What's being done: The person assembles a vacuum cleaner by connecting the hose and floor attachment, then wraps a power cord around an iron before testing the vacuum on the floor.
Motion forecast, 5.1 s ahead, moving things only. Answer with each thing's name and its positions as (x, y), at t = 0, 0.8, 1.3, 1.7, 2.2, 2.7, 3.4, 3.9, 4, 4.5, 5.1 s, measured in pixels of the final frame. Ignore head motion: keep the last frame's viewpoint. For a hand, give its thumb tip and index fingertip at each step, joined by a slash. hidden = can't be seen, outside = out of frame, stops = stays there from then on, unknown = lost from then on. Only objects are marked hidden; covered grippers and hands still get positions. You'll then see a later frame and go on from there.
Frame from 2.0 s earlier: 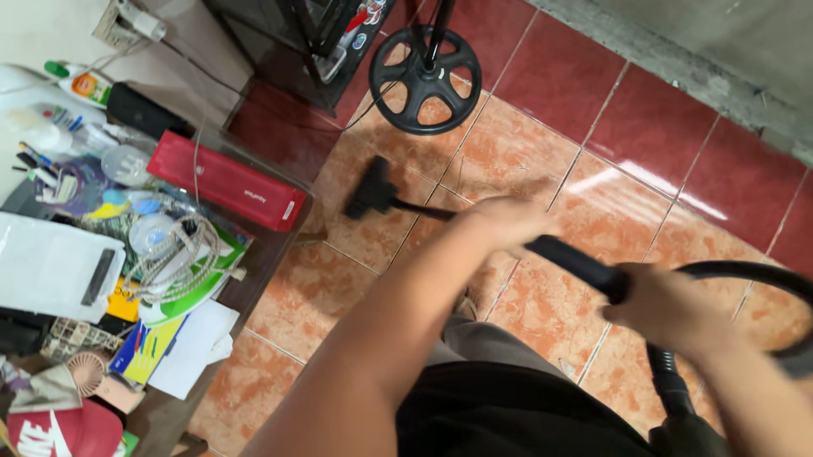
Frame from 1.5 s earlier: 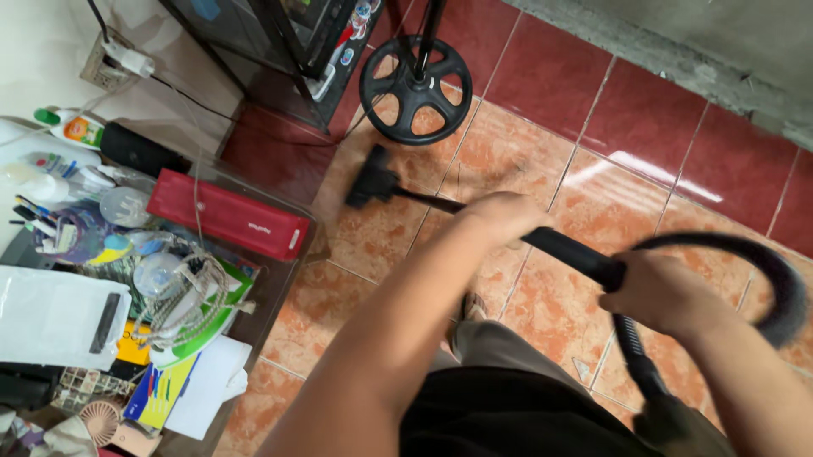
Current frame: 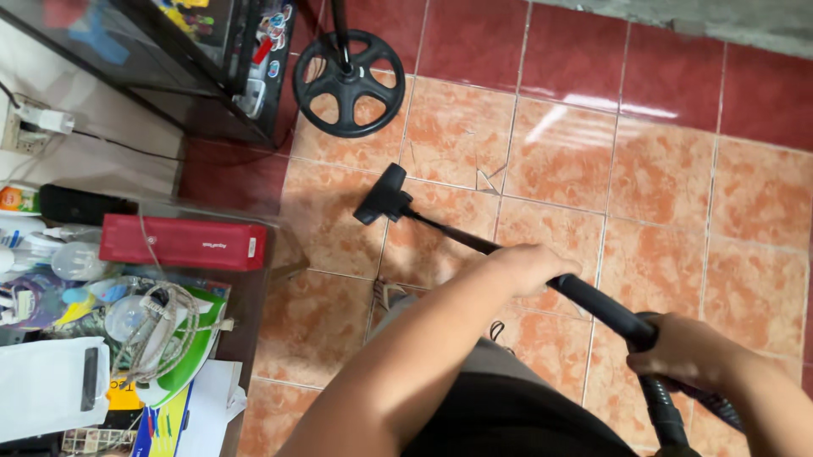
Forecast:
vacuum cleaner with black wand, hose and floor head: (564, 283) (507, 359) (500, 405) (488, 349) (549, 446) (488, 393) (513, 313) (519, 277) (495, 264) (373, 222) (294, 185)
left hand: (546, 280)/(566, 282) (484, 354)/(516, 352) (474, 410)/(500, 402) (466, 345)/(484, 338) (525, 452)/(544, 441) (465, 379)/(478, 378) (492, 321)/(500, 311) (501, 287)/(508, 277) (485, 274)/(495, 256) (356, 230)/(368, 222) (289, 183)/(303, 177)
right hand: (630, 358)/(638, 352) outside outside (509, 441)/(522, 424) outside outside (580, 390)/(582, 364) (593, 341)/(587, 306) (567, 323)/(562, 284) (435, 258)/(436, 238) (340, 208)/(342, 188)

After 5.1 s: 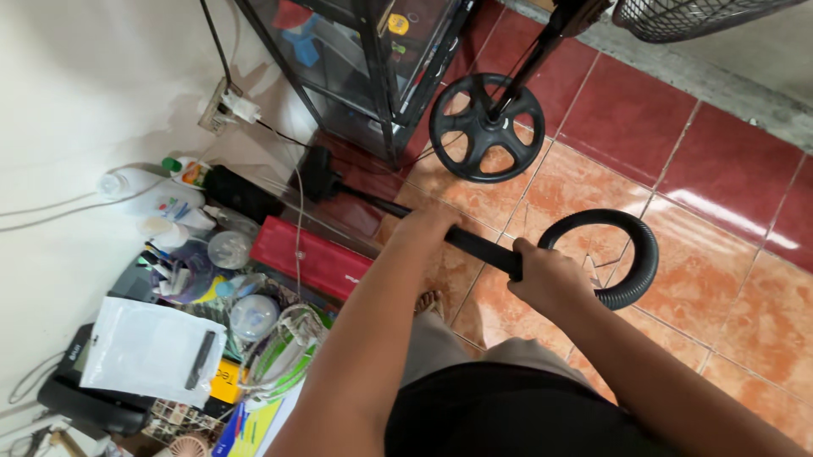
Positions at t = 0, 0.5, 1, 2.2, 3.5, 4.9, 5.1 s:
vacuum cleaner with black wand, hose and floor head: (460, 237) (616, 252) (744, 282) (481, 443) outside outside outside
left hand: (446, 229)/(459, 226) (591, 255)/(602, 247) (738, 316)/(724, 300) (480, 456)/(470, 443) outside outside outside
right hand: (516, 284)/(518, 262) (722, 312)/(717, 295) outside (563, 421)/(544, 403) outside outside outside

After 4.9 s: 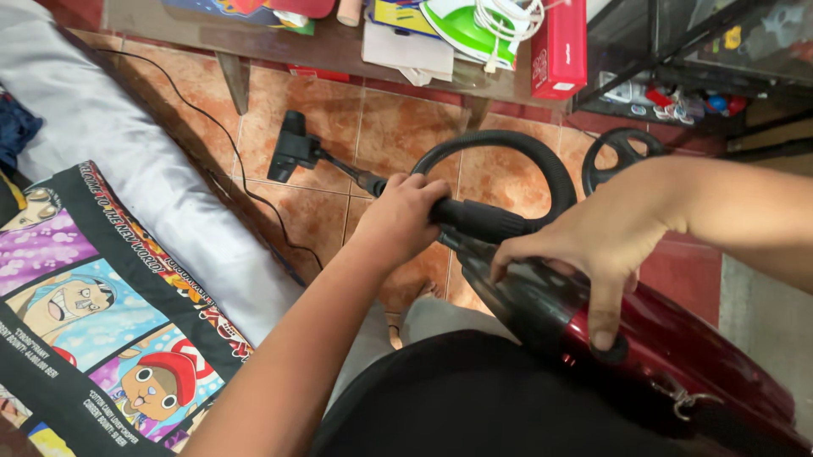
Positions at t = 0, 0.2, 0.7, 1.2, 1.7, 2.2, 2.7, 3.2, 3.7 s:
vacuum cleaner with black wand, hose and floor head: (455, 213) (456, 215) (453, 219) (511, 210) (661, 317) (644, 330) (616, 307) (580, 283) (520, 245)
left hand: (435, 224)/(445, 196) (437, 228)/(449, 197) (438, 233)/(453, 204) (493, 230)/(511, 202) (633, 324)/(684, 311) (625, 311)/(674, 324) (584, 288)/(633, 313) (569, 266)/(594, 279) (512, 238)/(529, 243)
right hand: (608, 355)/(501, 278) (617, 358)/(503, 286) (586, 334)/(540, 272) (491, 240)/(500, 171) (680, 375)/(691, 352) (631, 352)/(661, 337) (609, 332)/(641, 323) (566, 300)/(594, 292) (505, 265)/(520, 254)

